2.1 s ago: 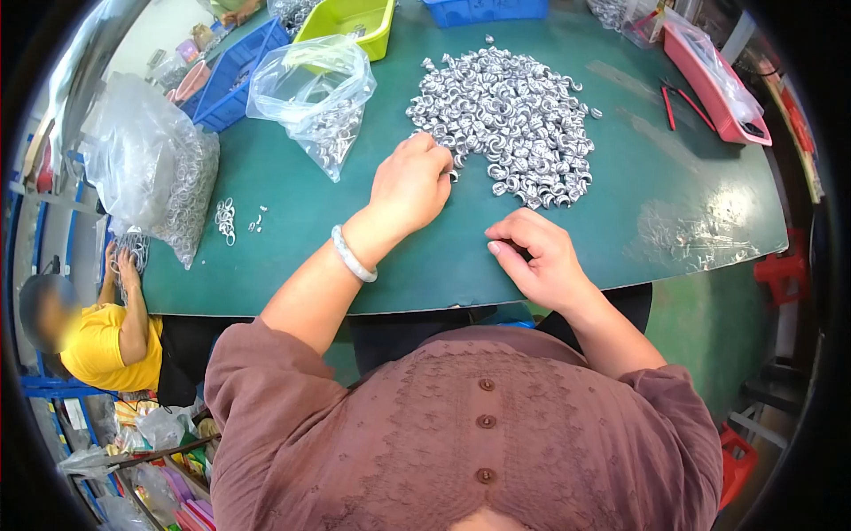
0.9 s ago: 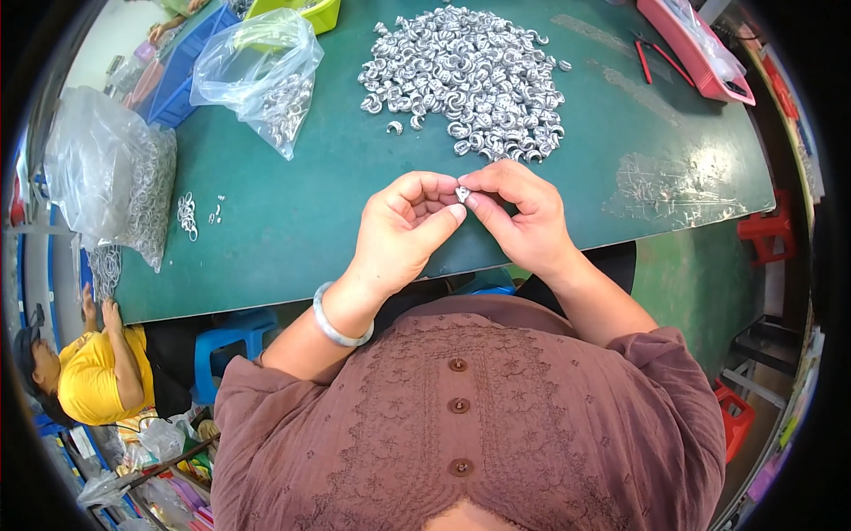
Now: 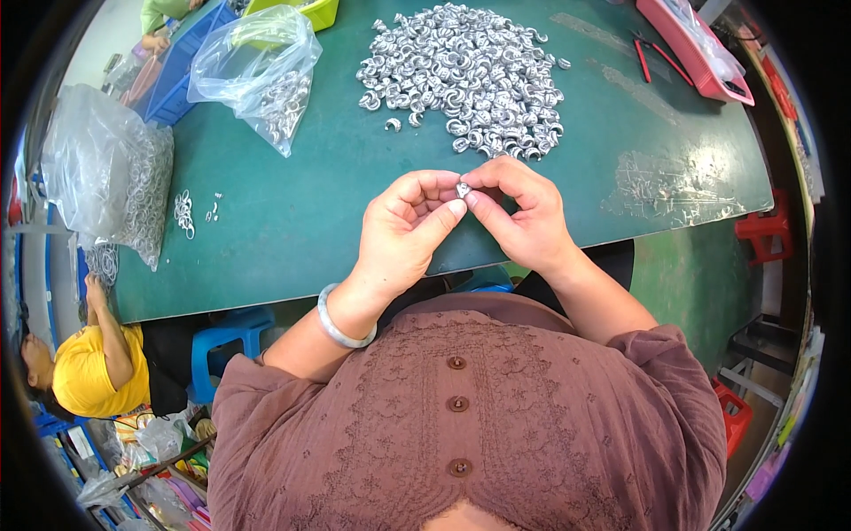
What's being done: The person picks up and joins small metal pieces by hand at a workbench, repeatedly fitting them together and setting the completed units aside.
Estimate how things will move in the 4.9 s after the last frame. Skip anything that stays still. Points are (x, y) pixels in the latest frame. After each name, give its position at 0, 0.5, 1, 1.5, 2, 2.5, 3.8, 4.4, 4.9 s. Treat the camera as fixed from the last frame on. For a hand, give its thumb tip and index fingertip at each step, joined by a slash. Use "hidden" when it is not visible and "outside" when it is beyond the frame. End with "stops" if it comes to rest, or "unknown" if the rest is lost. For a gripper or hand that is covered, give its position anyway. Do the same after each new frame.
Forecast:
small curved silver metal piece: (463, 190) (460, 193) (460, 193) (460, 196) (458, 194) (456, 198) (450, 201) (446, 202) (471, 201)
left hand: (459, 205)/(459, 178) (458, 207)/(457, 185) (453, 203)/(454, 184) (465, 213)/(463, 178) (461, 211)/(459, 179) (452, 204)/(449, 170) (434, 195)/(447, 197) (434, 205)/(439, 193) (460, 210)/(466, 198)

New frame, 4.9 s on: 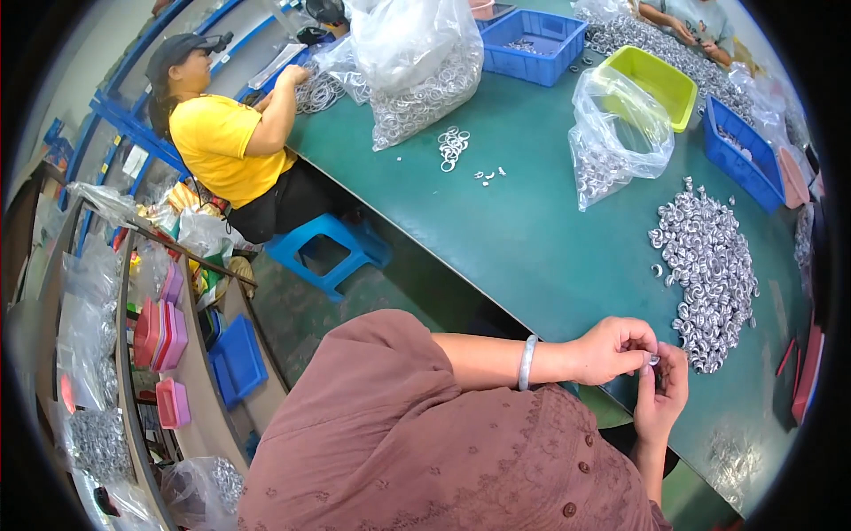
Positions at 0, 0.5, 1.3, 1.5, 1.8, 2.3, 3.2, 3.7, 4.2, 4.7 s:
small curved silver metal piece: (653, 360) (653, 361) (654, 360) (654, 360) (652, 359) (647, 352) (646, 353) (643, 354) (615, 335) (616, 352)
left hand: (644, 359)/(652, 356) (644, 359)/(651, 356) (646, 362)/(651, 358) (646, 360)/(651, 356) (646, 357)/(651, 356) (639, 349)/(652, 339) (635, 357)/(646, 346) (635, 360)/(648, 347) (627, 321)/(642, 318) (646, 329)/(648, 342)
right hand: (648, 366)/(660, 349) (648, 366)/(659, 352) (651, 367)/(660, 355) (651, 367)/(660, 354) (652, 365)/(661, 352) (650, 364)/(658, 354) (646, 363)/(655, 358) (644, 363)/(651, 360) (681, 335)/(686, 327) (660, 343)/(665, 338)

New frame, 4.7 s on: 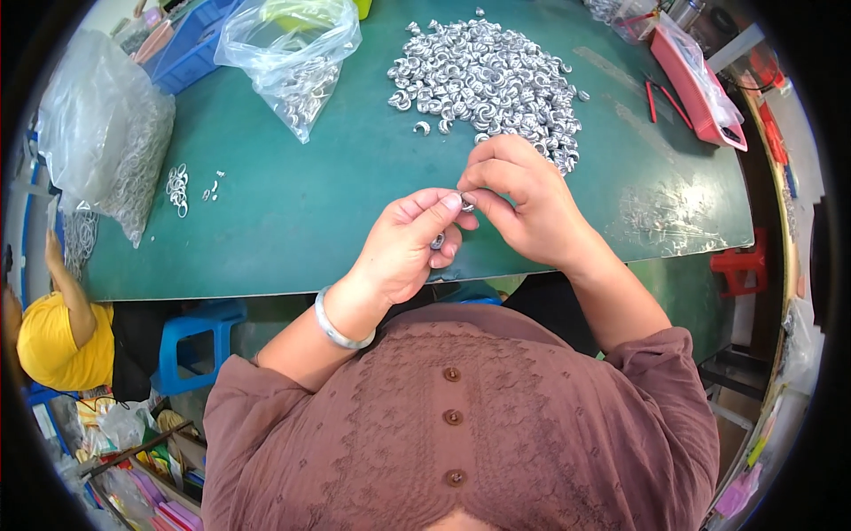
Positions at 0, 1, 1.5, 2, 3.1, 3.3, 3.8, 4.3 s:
small curved silver metal piece: (467, 203) (461, 210) (464, 209) (464, 207) (468, 215) (467, 213) (467, 212) (441, 210)
left hand: (449, 194)/(466, 202) (447, 204)/(461, 217) (447, 206)/(462, 214) (457, 212)/(457, 213) (469, 226)/(465, 207) (463, 220)/(465, 202) (460, 222)/(465, 196) (433, 209)/(439, 198)
right hand: (475, 196)/(476, 188) (477, 224)/(482, 213) (481, 221)/(484, 215) (475, 221)/(475, 212) (483, 226)/(485, 215) (483, 223)/(487, 207) (480, 224)/(484, 208) (493, 201)/(491, 175)

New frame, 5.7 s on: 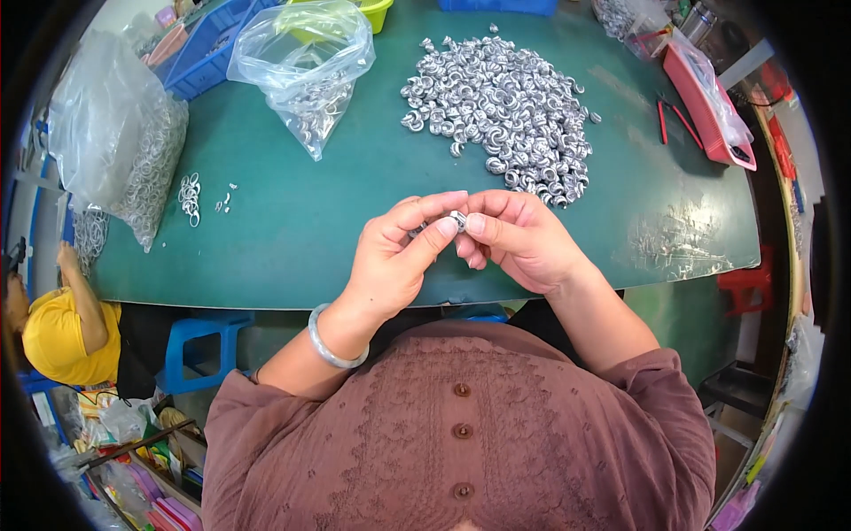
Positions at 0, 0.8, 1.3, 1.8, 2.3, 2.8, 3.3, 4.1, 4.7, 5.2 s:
small curved silver metal piece: (416, 231) hidden hidden hidden (422, 213) (423, 218) (422, 218) (427, 227) (419, 220) (432, 237)
small curved silver metal piece: (457, 222) (476, 222) (471, 220) (464, 211) (463, 205) (463, 208) (466, 213) (471, 215) (457, 207) (451, 214)
left hand: (448, 222)/(458, 195) (464, 219)/(472, 205) (454, 214)/(467, 204) (449, 205)/(457, 197) (453, 219)/(455, 195) (458, 221)/(458, 199) (459, 227)/(460, 199) (462, 230)/(461, 210) (450, 211)/(452, 209) (442, 201)/(451, 216)
right hand: (471, 215)/(456, 218) (493, 234)/(489, 213) (483, 226)/(477, 215) (478, 216)/(473, 204) (474, 219)/(472, 202) (476, 223)/(474, 206) (480, 224)/(476, 198) (480, 228)/(484, 221) (468, 223)/(471, 213) (468, 213)/(463, 193)

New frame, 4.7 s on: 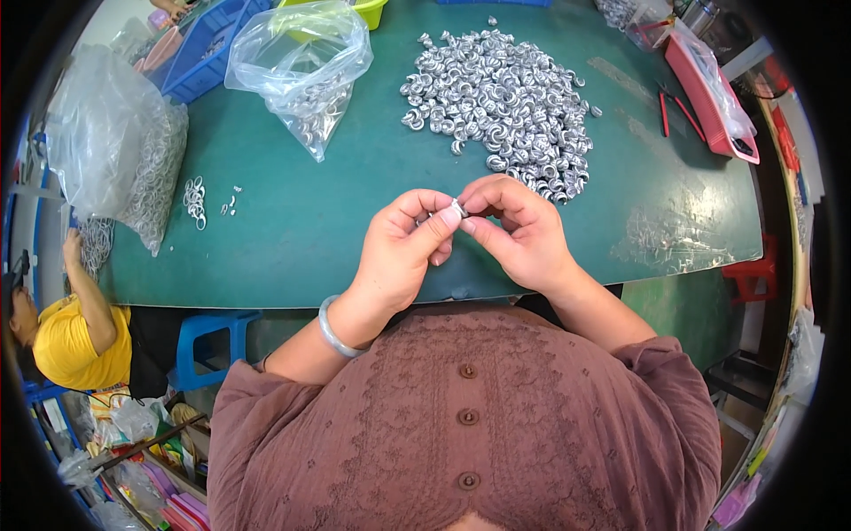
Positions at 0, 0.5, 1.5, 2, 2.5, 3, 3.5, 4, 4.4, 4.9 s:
small curved silver metal piece: (429, 242) (428, 244) (434, 249) (437, 248) (442, 261) (447, 267) (311, 125) hidden hidden hidden
small curved silver metal piece: (422, 220) (435, 236) (438, 240) (441, 240) (449, 251) (451, 251) (308, 113) hidden hidden hidden
small curved silver metal piece: (459, 208) (453, 213) (459, 218) (462, 216) (460, 226) (460, 234) (322, 105) hidden hidden hidden
small curved silver metal piece: (456, 147) (456, 147) (456, 147) (456, 147) (456, 147) (456, 147) (469, 157) (483, 169) (467, 182) (465, 190)
left hand: (452, 212)/(454, 209) (444, 201)/(453, 214) (447, 194)/(448, 225) (452, 192)/(450, 222) (448, 200)/(465, 241) (448, 209)/(473, 237) (312, 79)/(337, 80) (319, 65)/(320, 50) (457, 196)/(461, 171) (455, 194)/(461, 190)
right hand: (469, 223)/(472, 214) (470, 213)/(465, 193) (474, 215)/(469, 211) (473, 210)/(470, 210) (461, 208)/(462, 220) (470, 212)/(468, 224) (468, 159)/(459, 147) (484, 170)/(484, 162) (483, 177)/(471, 172) (475, 200)/(475, 186)

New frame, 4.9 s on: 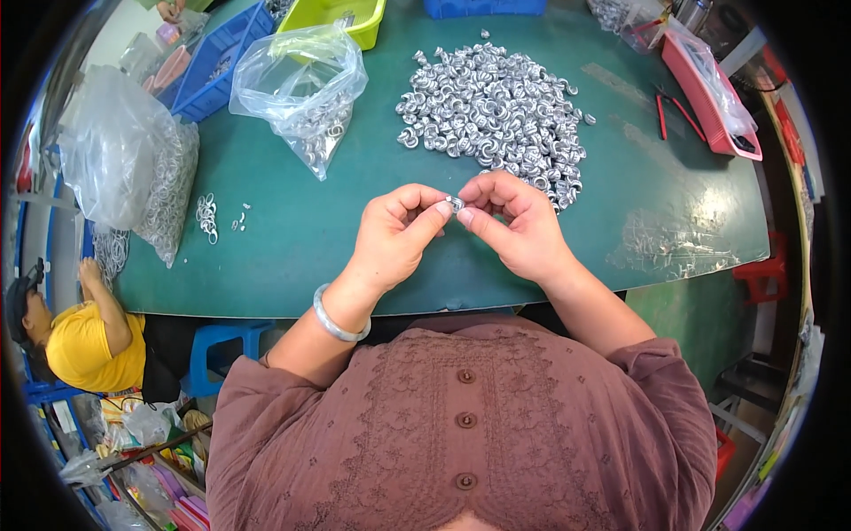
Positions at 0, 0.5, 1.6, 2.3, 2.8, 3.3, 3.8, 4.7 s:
small curved silver metal piece: (455, 204) (451, 208) hidden (454, 208) (461, 215) (457, 221) (456, 228) (447, 231)
left hand: (446, 209)/(452, 204) (440, 210)/(450, 201) (34, 185)/(36, 174) (435, 209)/(441, 197) (453, 227)/(450, 202) (455, 236)/(450, 212) (456, 244)/(451, 220) (434, 229)/(451, 214)
right hand: (464, 214)/(464, 200) (465, 218)/(462, 212) (368, 505)/(383, 498) (466, 222)/(469, 213) (475, 223)/(471, 213) (469, 225)/(462, 217) (465, 229)/(457, 228) (503, 197)/(497, 189)

